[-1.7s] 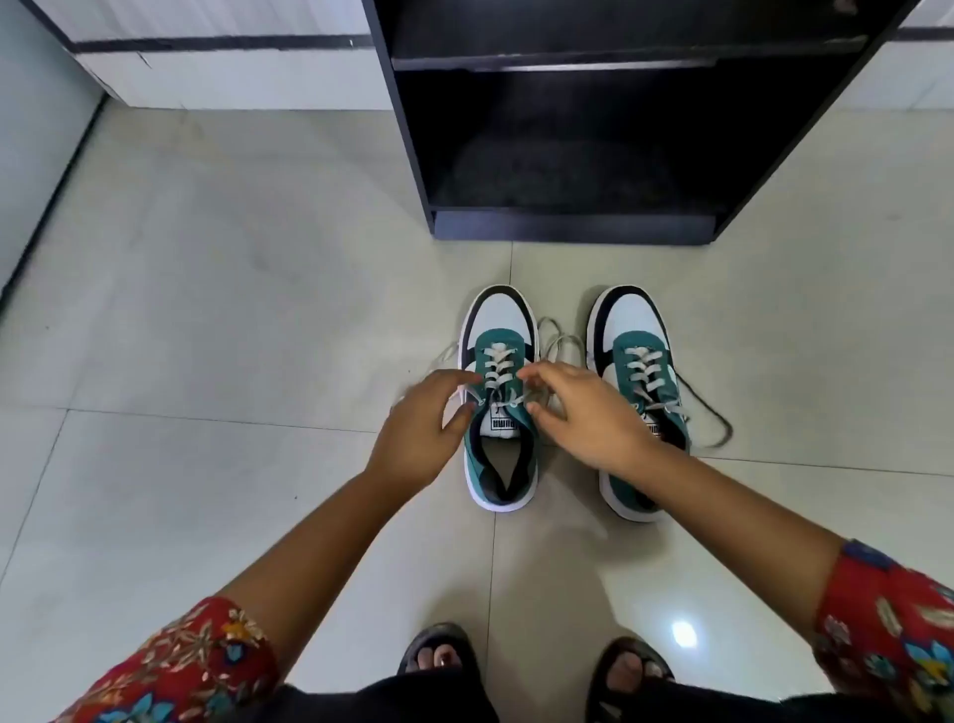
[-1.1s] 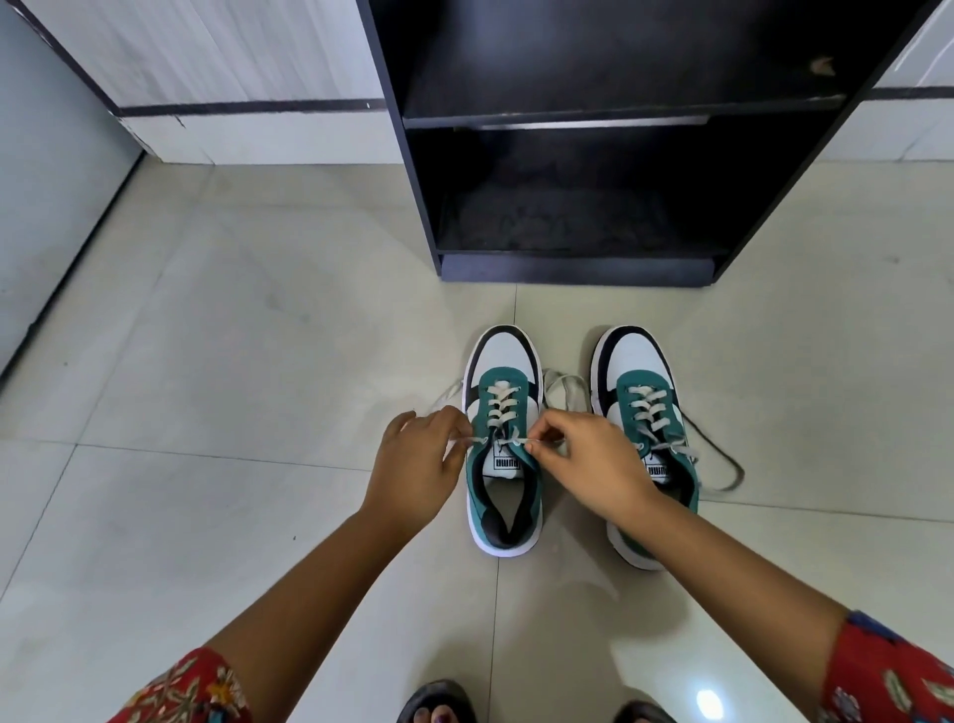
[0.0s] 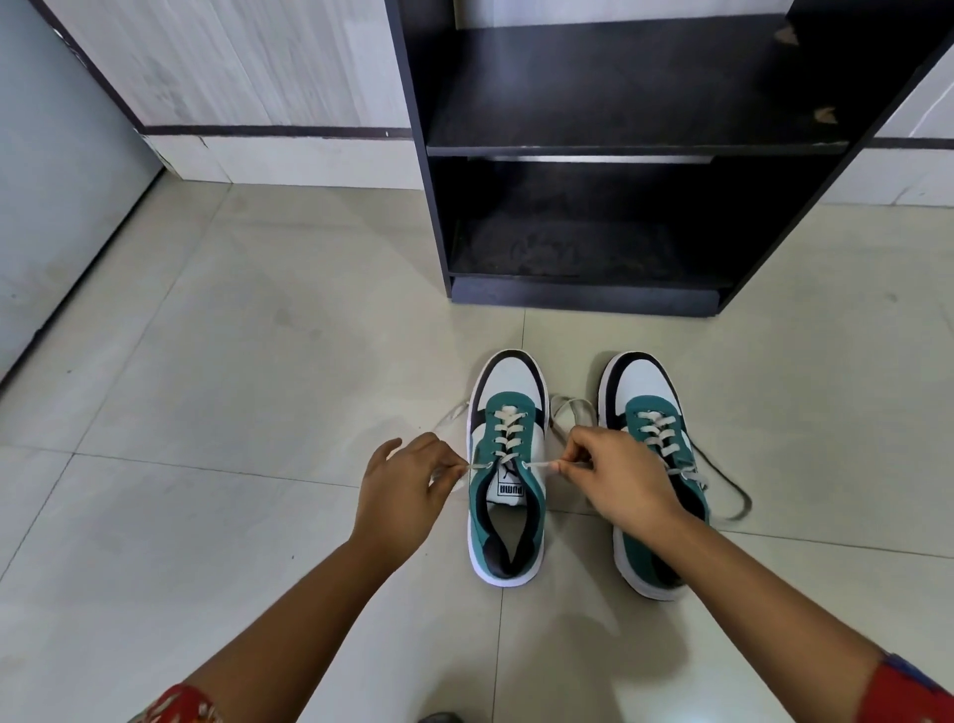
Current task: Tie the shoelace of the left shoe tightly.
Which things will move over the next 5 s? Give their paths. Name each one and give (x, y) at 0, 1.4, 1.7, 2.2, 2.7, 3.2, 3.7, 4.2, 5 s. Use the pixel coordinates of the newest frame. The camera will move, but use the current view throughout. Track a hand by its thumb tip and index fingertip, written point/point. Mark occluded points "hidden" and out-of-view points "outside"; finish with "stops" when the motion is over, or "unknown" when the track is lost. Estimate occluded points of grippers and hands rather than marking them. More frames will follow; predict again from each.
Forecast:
teal, white and black sneaker: (507, 467) (501, 483) (501, 490) (503, 490) (500, 491) (502, 485) (502, 490) (499, 491) (496, 485)
left hand: (456, 459)/(458, 470) (449, 473)/(467, 482) (479, 409)/(509, 403) (464, 390)/(472, 409) (458, 383)/(437, 436) (364, 491)/(362, 492) (477, 477)/(477, 477) (466, 484)/(467, 488) (459, 483)/(459, 490)
right hand: (550, 459)/(564, 467) (539, 458)/(522, 463) (520, 392)/(502, 426) (517, 444)/(506, 419) (569, 384)/(541, 381) (579, 475)/(584, 458) (517, 502)/(533, 506) (524, 483)/(540, 518) (529, 486)/(542, 520)

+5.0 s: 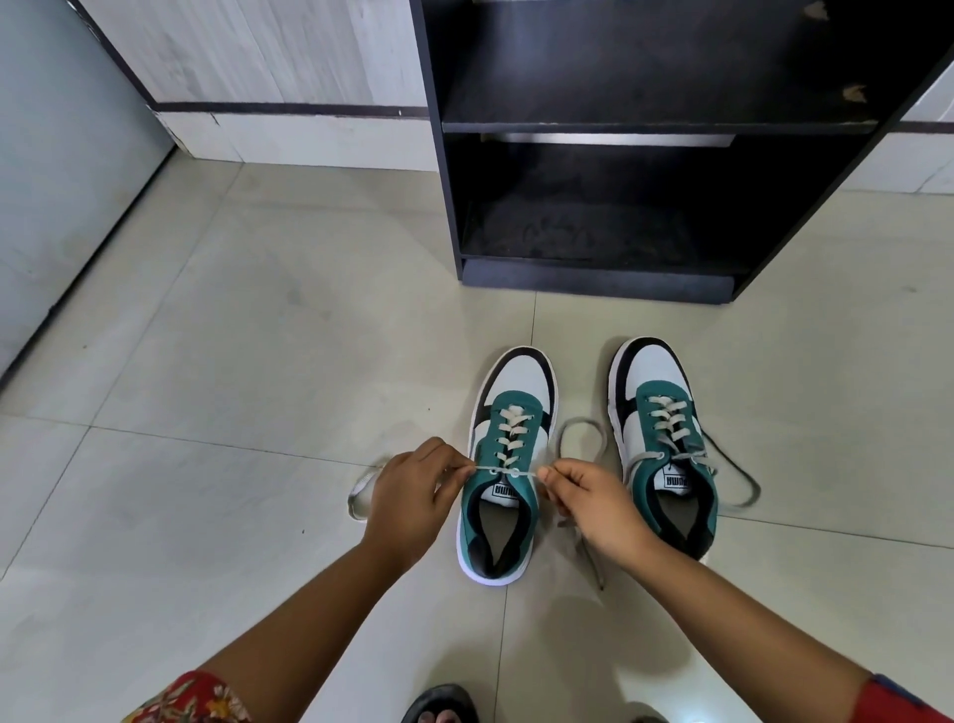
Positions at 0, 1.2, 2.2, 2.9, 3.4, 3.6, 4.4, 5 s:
left hand: (469, 462)/(469, 470) (491, 413)/(516, 431) (500, 417)/(502, 431) (496, 447)/(506, 438) (499, 448)/(469, 444) (499, 445)/(471, 442) (460, 416)/(453, 451) (459, 435)/(442, 450)
right hand: (538, 467)/(551, 500) (530, 426)/(517, 430) (514, 432)/(522, 437) (516, 422)/(509, 435) (504, 454)/(513, 472) (507, 465)/(515, 464) (550, 444)/(561, 467) (550, 459)/(560, 498)

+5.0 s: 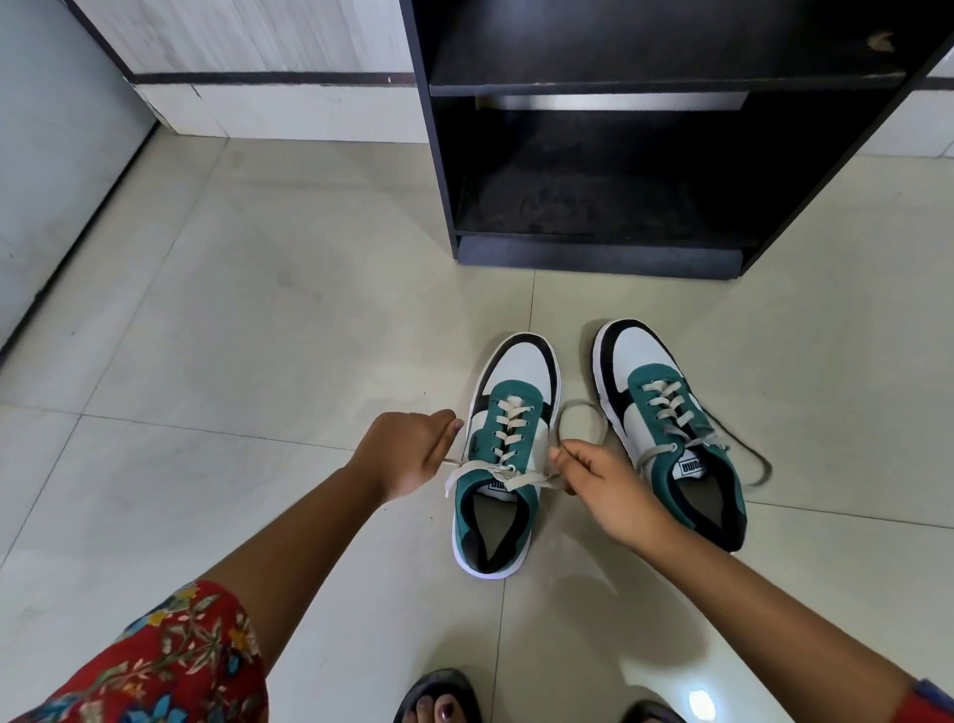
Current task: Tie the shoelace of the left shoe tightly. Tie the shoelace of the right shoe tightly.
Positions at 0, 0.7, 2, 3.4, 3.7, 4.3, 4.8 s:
teal, white and black sneaker: (504, 455) (511, 467) (433, 423) (435, 415) stops
teal, white and black sneaker: (669, 437) (669, 437) (669, 437) (642, 441) stops
left hand: (454, 421)/(437, 437) (527, 493)/(499, 416) (405, 440)/(409, 394) (573, 396)/(558, 398) (616, 431)/(613, 429) (575, 429)/(566, 429) (593, 410)/(582, 401)
right hand: (548, 445)/(558, 485) (565, 444)/(569, 474) (437, 464)/(455, 415) (724, 432)/(732, 441) (683, 447)/(681, 443) (703, 457)/(725, 482) (706, 434)/(713, 449)

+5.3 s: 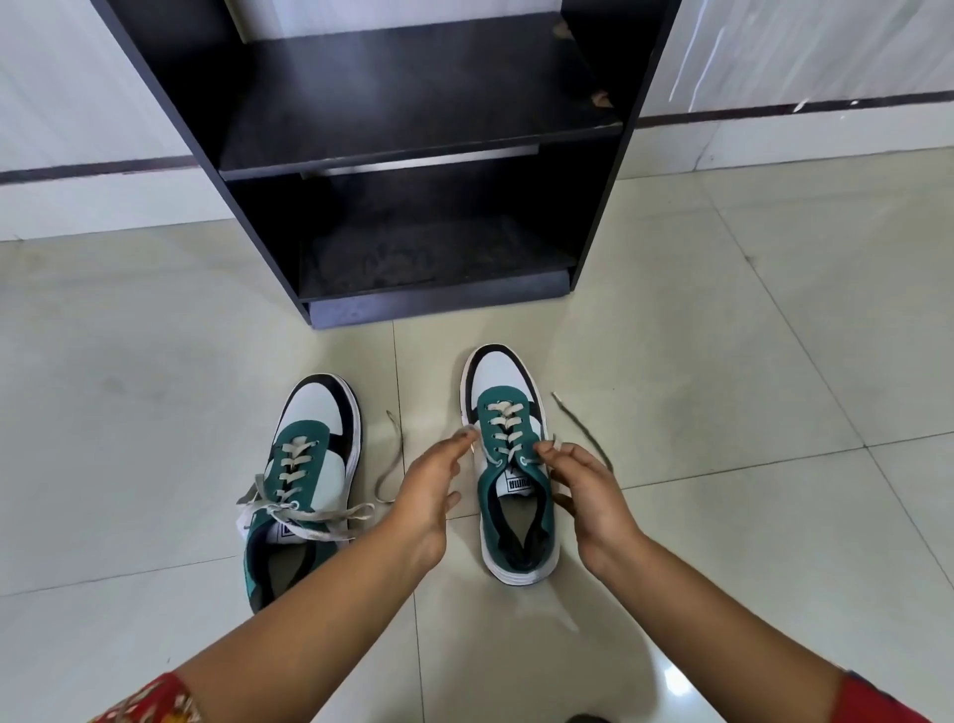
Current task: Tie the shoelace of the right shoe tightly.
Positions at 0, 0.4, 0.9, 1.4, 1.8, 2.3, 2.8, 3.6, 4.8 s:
left hand: (472, 436)/(478, 432) (488, 426)/(484, 471) (461, 429)/(481, 441) (482, 436)/(501, 455) (497, 433)/(496, 437) (500, 434)/(487, 461) (435, 414)/(409, 440) (482, 459)/(479, 455) (464, 463)/(457, 476)
right hand: (539, 449)/(538, 451) (554, 454)/(530, 451) (560, 445)/(550, 448) (532, 420)/(512, 412) (517, 442)/(522, 440) (498, 462)/(494, 438) (613, 368)/(636, 399) (552, 442)/(548, 460) (566, 468)/(558, 482)

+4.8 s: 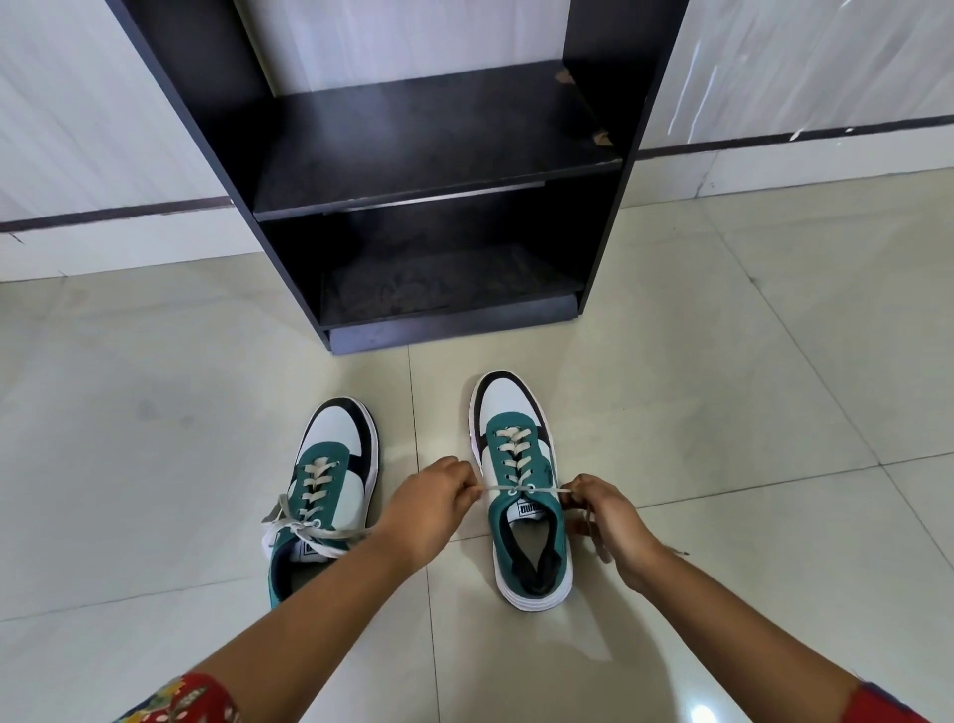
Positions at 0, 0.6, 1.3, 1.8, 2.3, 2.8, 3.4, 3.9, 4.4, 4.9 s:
left hand: (478, 483)/(472, 495) (482, 455)/(501, 463) (515, 455)/(522, 458) (520, 469)/(505, 471) (504, 460)/(502, 455) (505, 474)/(481, 473) (476, 444)/(487, 465) (488, 479)/(471, 475) (485, 468)/(473, 475) (396, 532)/(377, 500)
right hand: (578, 488)/(569, 501) (561, 450)/(551, 459) (532, 468)/(532, 452) (545, 452)/(532, 458) (545, 441)/(532, 451) (520, 484)/(542, 493) (578, 444)/(587, 474) (575, 464)/(591, 484) (580, 460)/(594, 485) (550, 608)/(538, 531)

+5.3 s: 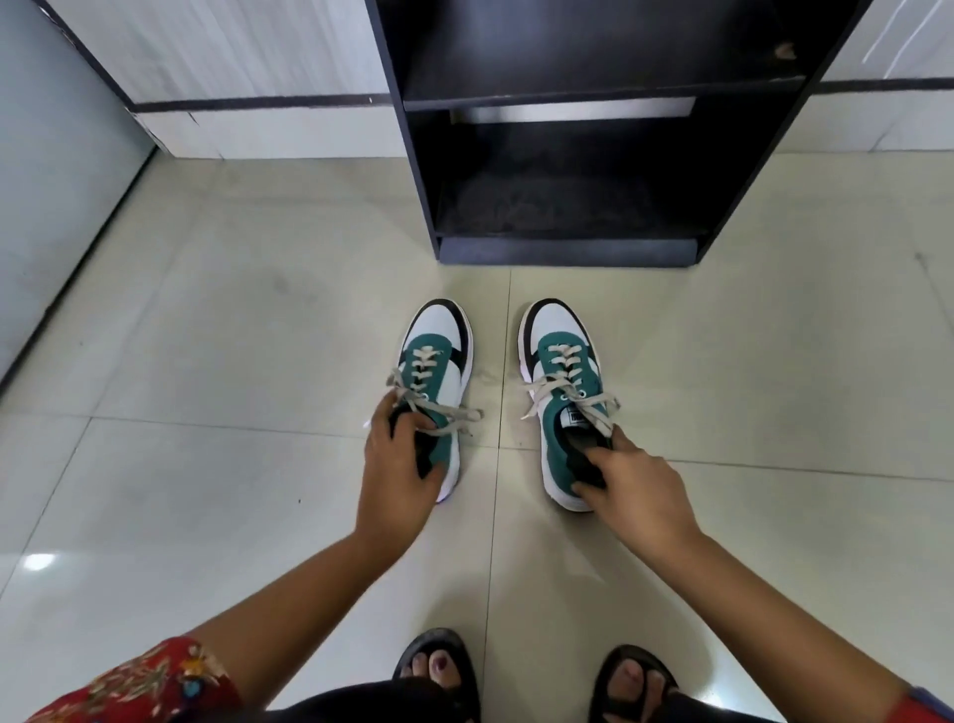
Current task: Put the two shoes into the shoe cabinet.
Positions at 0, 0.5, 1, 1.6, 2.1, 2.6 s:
teal, white and black sneaker: (426, 400) (476, 408) (486, 386) outside outside outside
teal, white and black sneaker: (565, 404) (557, 402) (570, 386) outside outside outside
left hand: (442, 463)/(431, 421) (512, 504)/(489, 468) (504, 466)/(471, 455) unknown
right hand: (576, 479)/(577, 451) (563, 490)/(574, 449) (573, 469)/(583, 433) outside unknown

